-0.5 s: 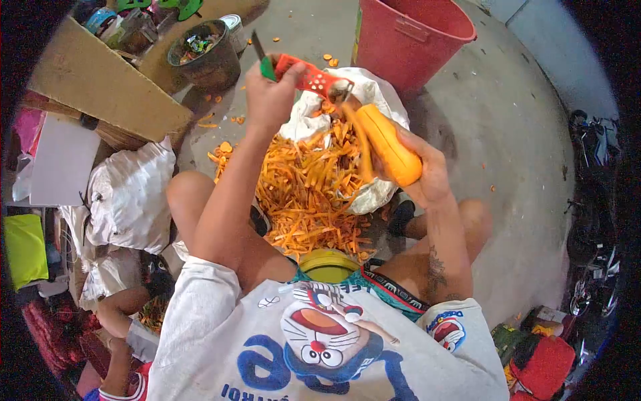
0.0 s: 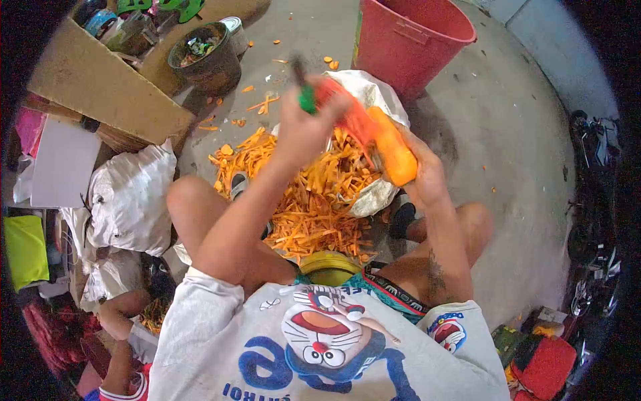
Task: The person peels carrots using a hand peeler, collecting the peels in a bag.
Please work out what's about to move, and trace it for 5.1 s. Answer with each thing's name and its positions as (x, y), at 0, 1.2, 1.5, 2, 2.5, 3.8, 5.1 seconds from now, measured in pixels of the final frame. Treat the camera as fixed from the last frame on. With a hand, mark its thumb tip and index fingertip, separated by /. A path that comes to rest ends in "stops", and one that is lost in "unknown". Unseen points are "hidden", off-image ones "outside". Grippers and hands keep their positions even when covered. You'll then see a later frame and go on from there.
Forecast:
red hand peeler: (353, 120) (335, 98) (315, 84) (367, 134) (385, 149) (351, 150) (331, 166)
green-handled knife: (304, 90) (287, 81) (263, 72) (324, 116) (336, 130) (342, 116) (340, 125)
large peeled carrot: (393, 147) (396, 142) (394, 147) (398, 144) (399, 144) (395, 143) (419, 132)
left hand: (341, 98)/(336, 95) (331, 87)/(327, 87) (309, 73)/(304, 74) (360, 115)/(355, 108) (366, 119)/(360, 117) (345, 121)/(338, 112) (330, 140)/(324, 129)
right hand: (406, 133)/(381, 122) (416, 129)/(385, 123) (415, 137)/(382, 132) (414, 134)/(386, 122) (417, 129)/(388, 117) (410, 139)/(390, 135) (440, 128)/(416, 112)

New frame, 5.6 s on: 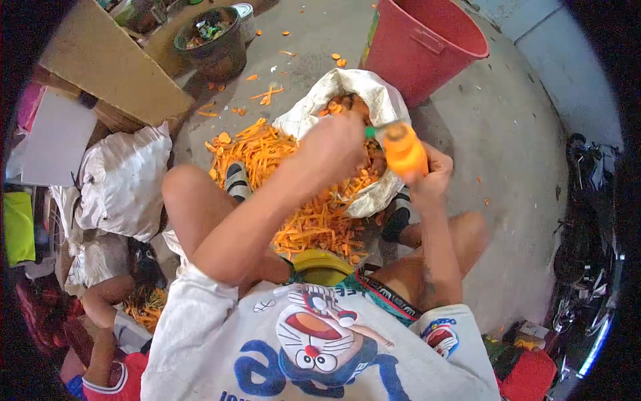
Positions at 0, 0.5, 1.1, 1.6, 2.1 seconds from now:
red hand peeler: (312, 139) (282, 113) (254, 100) (258, 103) (270, 109)
green-handled knife: (372, 131) (277, 74) (249, 74) (252, 77) (263, 76)
large peeled carrot: (405, 152) (460, 8) hidden hidden hidden
left hand: (349, 144)/(341, 131) (271, 89)/(266, 84) (249, 84)/(242, 74) (253, 87)/(246, 77) (263, 87)/(255, 78)
right hand: (400, 179)/(397, 150) (466, 31)/(451, 28) (368, 159)/(370, 162) (353, 165)/(358, 164) (391, 113)/(385, 117)

